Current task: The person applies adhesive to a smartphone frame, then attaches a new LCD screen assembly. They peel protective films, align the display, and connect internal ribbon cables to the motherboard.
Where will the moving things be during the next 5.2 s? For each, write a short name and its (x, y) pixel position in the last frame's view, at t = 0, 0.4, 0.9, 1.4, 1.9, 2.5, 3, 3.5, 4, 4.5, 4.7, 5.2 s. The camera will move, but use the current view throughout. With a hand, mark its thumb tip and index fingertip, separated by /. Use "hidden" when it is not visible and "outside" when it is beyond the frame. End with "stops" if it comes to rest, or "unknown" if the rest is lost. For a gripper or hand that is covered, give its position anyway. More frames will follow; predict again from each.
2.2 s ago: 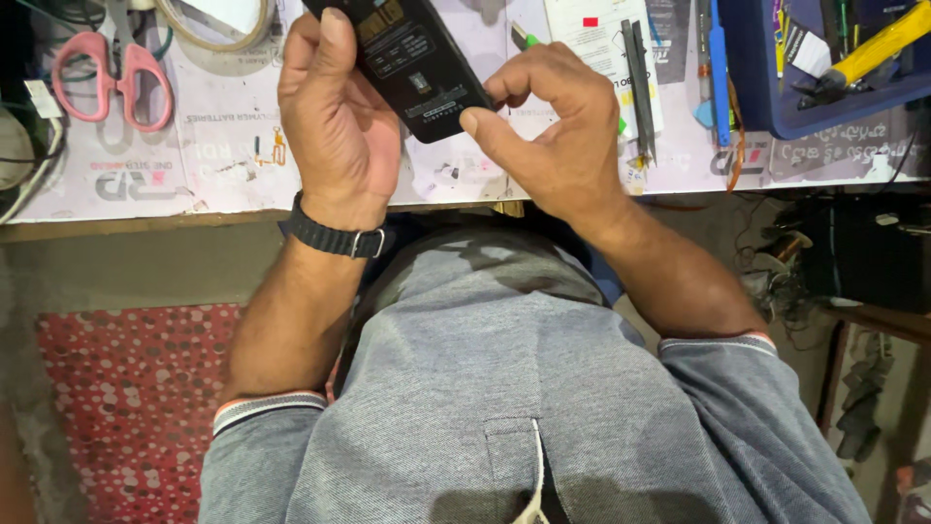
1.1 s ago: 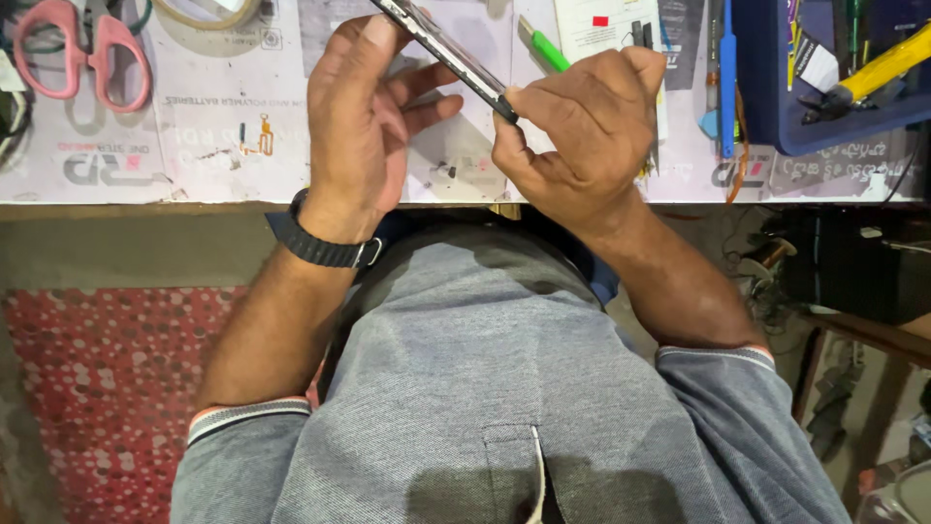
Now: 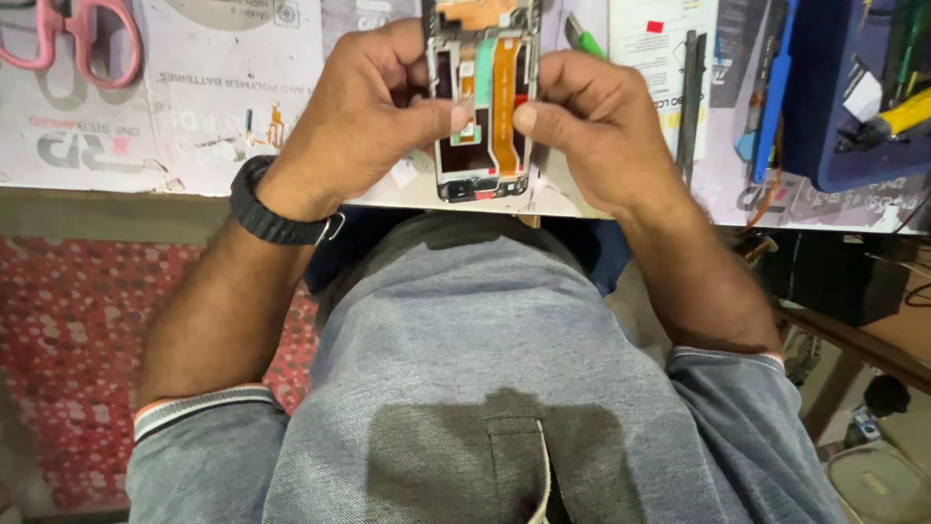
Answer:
black smartphone with open back: (483, 73) (502, 72) (509, 60) (463, 68) (473, 75) (485, 75) (498, 63) (502, 70) (505, 68) (497, 65) stops
green utility knife: (589, 45) (589, 45) (589, 45) (589, 45) (628, 79) hidden hidden hidden hidden (645, 100) stops
left hand: (464, 112)/(475, 68) (460, 128)/(490, 71) (468, 113)/(494, 54) (444, 97)/(470, 59) (439, 70)/(437, 78) (464, 101)/(478, 67) (477, 66)/outside (481, 87)/(461, 46) (481, 81)/(463, 48) (476, 66)/(467, 40) (478, 68)/(471, 36) (480, 58)/(461, 45)
right hand: (521, 111)/(512, 97) (539, 109)/(526, 88) (544, 106)/(532, 79) (496, 126)/(492, 96) (623, 86)/(639, 65) (511, 83)/(521, 39) (515, 77)/(525, 34) (515, 56)/(529, 11) (513, 58)/(532, 8) (504, 54)/(524, 1) stops

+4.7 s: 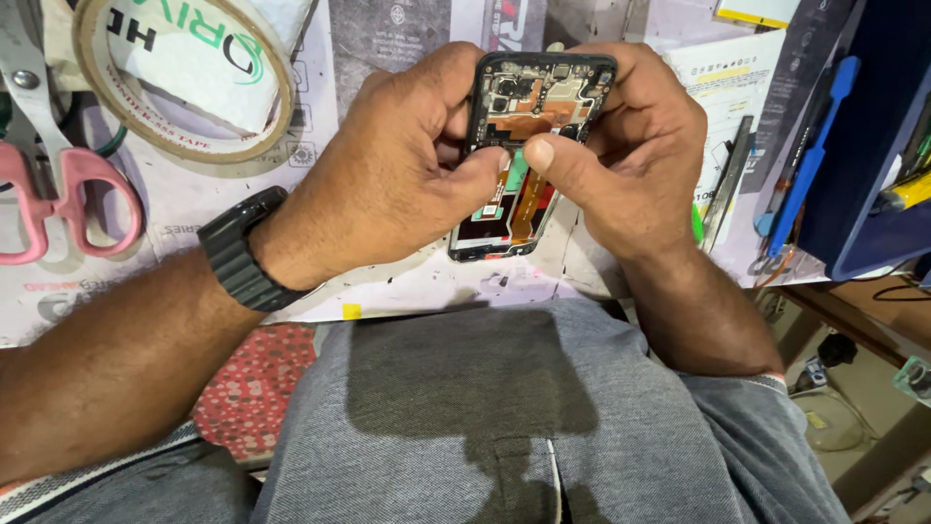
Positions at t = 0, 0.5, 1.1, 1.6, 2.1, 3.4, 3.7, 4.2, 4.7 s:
left hand: (500, 154)/(496, 118) (505, 146)/(483, 130) (503, 139)/(484, 128) (500, 136)/(497, 116) (504, 144)/(497, 120) (493, 135)/(493, 122) (498, 138)/(489, 124) (506, 135)/(494, 110) (500, 169)/(500, 100)
right hand: (540, 141)/(564, 69) (535, 139)/(562, 70) (532, 143)/(556, 75) (530, 142)/(559, 73) (531, 139)/(559, 73) (532, 143)/(563, 69) (535, 141)/(563, 66) (536, 157)/(643, 20) (499, 180)/(627, 30)

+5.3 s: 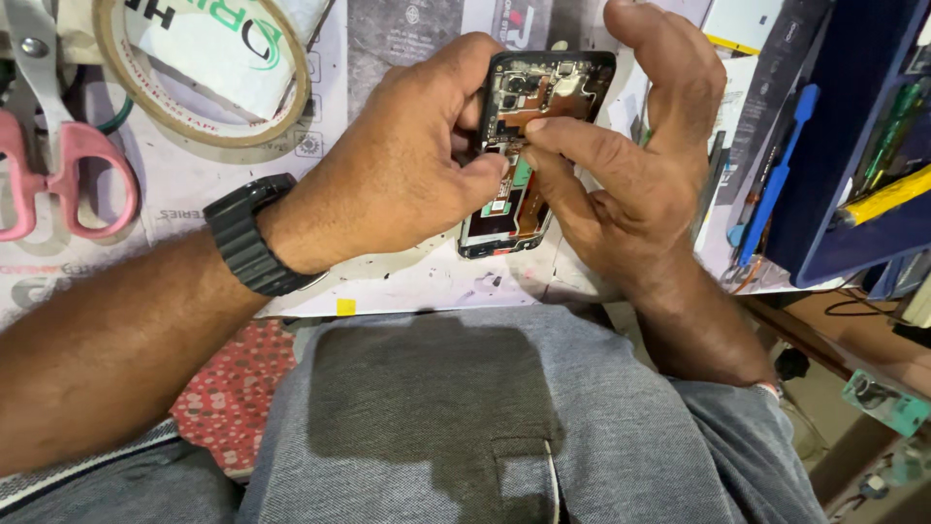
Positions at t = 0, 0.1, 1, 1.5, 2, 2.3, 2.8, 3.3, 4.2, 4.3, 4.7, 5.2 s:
black smartphone with open back: (532, 151) (532, 152) (527, 154) (525, 153) (525, 150) (524, 148) (527, 146) (526, 151) (526, 138) (529, 146) (540, 141) (546, 132)
left hand: (505, 158)/(499, 115) (506, 159)/(496, 115) (504, 146)/(490, 117) (504, 130)/(490, 114) (505, 130)/(488, 107) (504, 131)/(488, 109) (506, 133)/(510, 97) (501, 131)/(502, 106) (499, 122)/(503, 88) (505, 120)/(498, 101) (506, 131)/(510, 104) (507, 144)/(518, 100)
right hand: (522, 155)/(535, 133) (524, 154)/(533, 132) (527, 152)/(519, 146) (525, 153)/(520, 143) (523, 147)/(519, 147) (524, 145)/(517, 140) (525, 145)/(518, 131) (530, 147)/(517, 146) (557, 147)/(583, 119) (559, 154)/(584, 126) (541, 146)/(555, 120) (537, 136)/(591, 94)

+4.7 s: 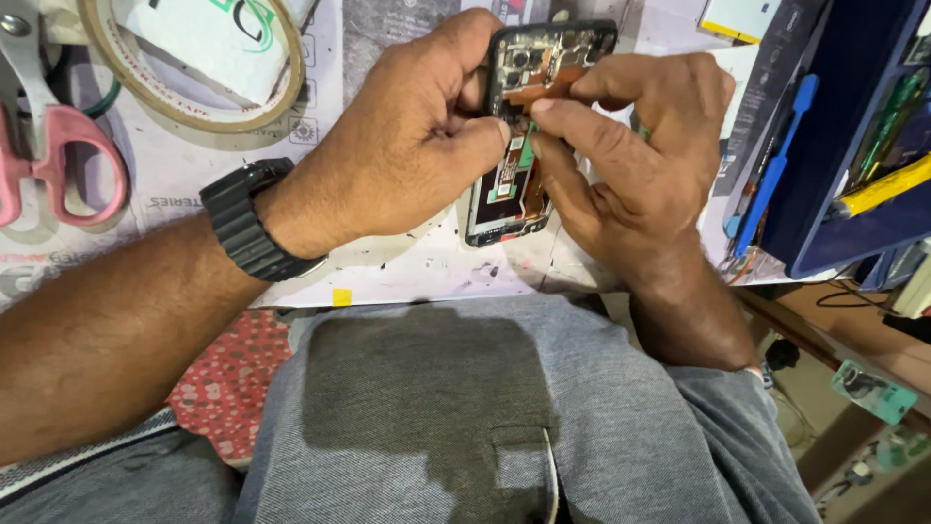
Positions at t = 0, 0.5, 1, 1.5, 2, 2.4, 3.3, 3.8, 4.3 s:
black smartphone with open back: (534, 131) (540, 121) (535, 126) (534, 124) (526, 125) (520, 124) (525, 92) (535, 105) (535, 115)
left hand: (499, 120)/(503, 92) (501, 134)/(512, 88) (506, 138)/(534, 68) (500, 135)/(523, 70) (495, 136)/(513, 74) (488, 131)/(476, 117) (478, 103)/(506, 49) (505, 133)/(523, 67) (499, 137)/(517, 85)
right hand: (534, 137)/(550, 109) (530, 126)/(586, 81) (533, 121)/(562, 103) (533, 124)/(554, 125) (523, 119)/(545, 120) (526, 123)/(542, 122) (512, 183)/(594, 5) (505, 142)/(558, 45) (514, 131)/(545, 68)

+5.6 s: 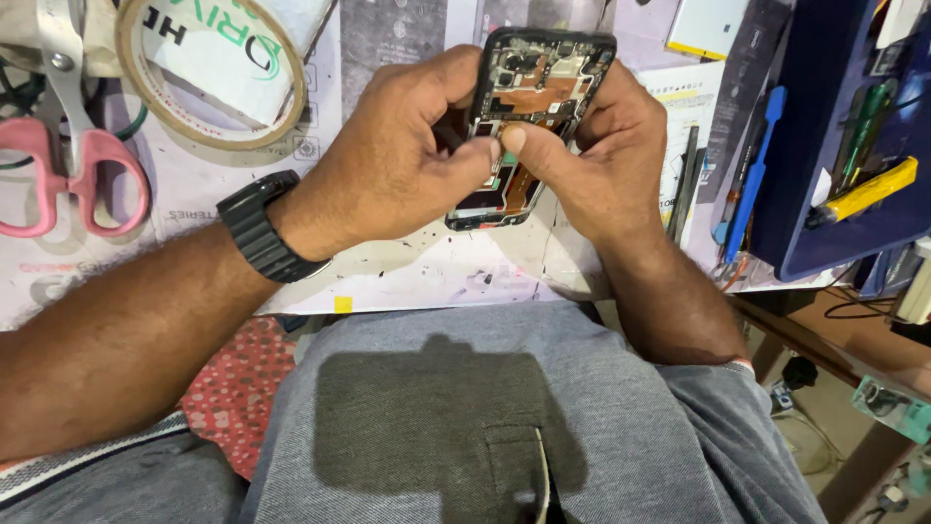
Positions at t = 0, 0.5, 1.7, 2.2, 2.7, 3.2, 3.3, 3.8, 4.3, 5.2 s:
black smartphone with open back: (524, 128) (540, 112) (530, 120) (530, 121) (528, 123) (526, 123) stops
left hand: (492, 143)/(506, 103) (506, 121)/(530, 86) (494, 117)/(505, 101) (494, 122)/(489, 109) (495, 123)/(491, 109) (493, 120)/(492, 107) (493, 120)/(492, 106) (494, 123)/(491, 108) (491, 122)/(489, 106) (482, 123)/(495, 100)
right hand: (512, 130)/(530, 92) (528, 122)/(538, 79) (542, 131)/(553, 97) (538, 124)/(555, 88) (543, 119)/(558, 78) (538, 115)/(554, 81) (538, 116)/(554, 77) (537, 118)/(554, 77) (535, 112)/(553, 83) (527, 118)/(550, 91)

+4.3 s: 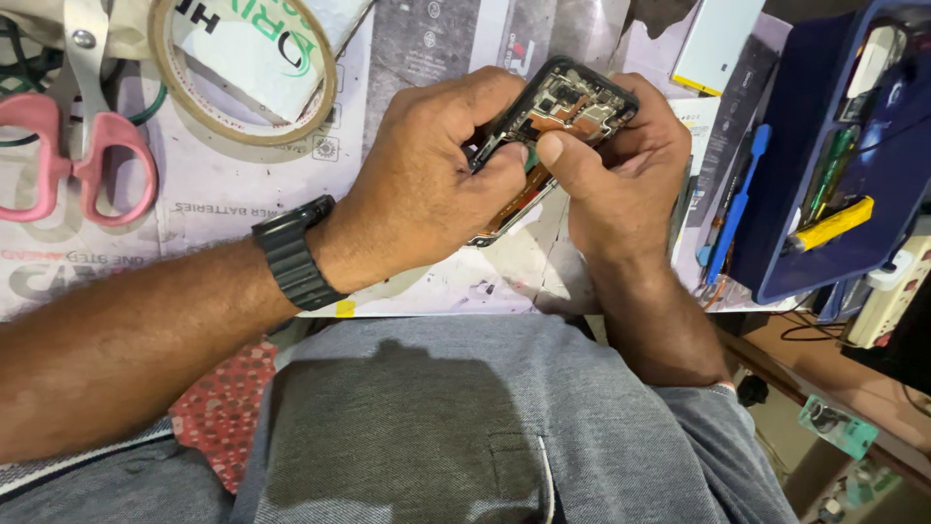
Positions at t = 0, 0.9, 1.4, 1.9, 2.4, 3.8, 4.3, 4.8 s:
black smartphone with open back: (540, 148) (540, 152) (535, 155) (538, 157) (536, 158) (537, 97) stops
left hand: (516, 147)/(516, 131) (506, 146)/(520, 125) (508, 147)/(501, 139) (511, 147)/(496, 142) (512, 147)/(490, 150) (514, 96)/(501, 85) (508, 105)/(498, 96) (492, 102)/(510, 74)
right hand: (554, 139)/(570, 113) (545, 144)/(567, 120) (548, 146)/(567, 111) (554, 146)/(565, 113) (550, 141)/(561, 115) (515, 150)/(570, 125) (505, 142)/(549, 100) (507, 146)/(534, 114)

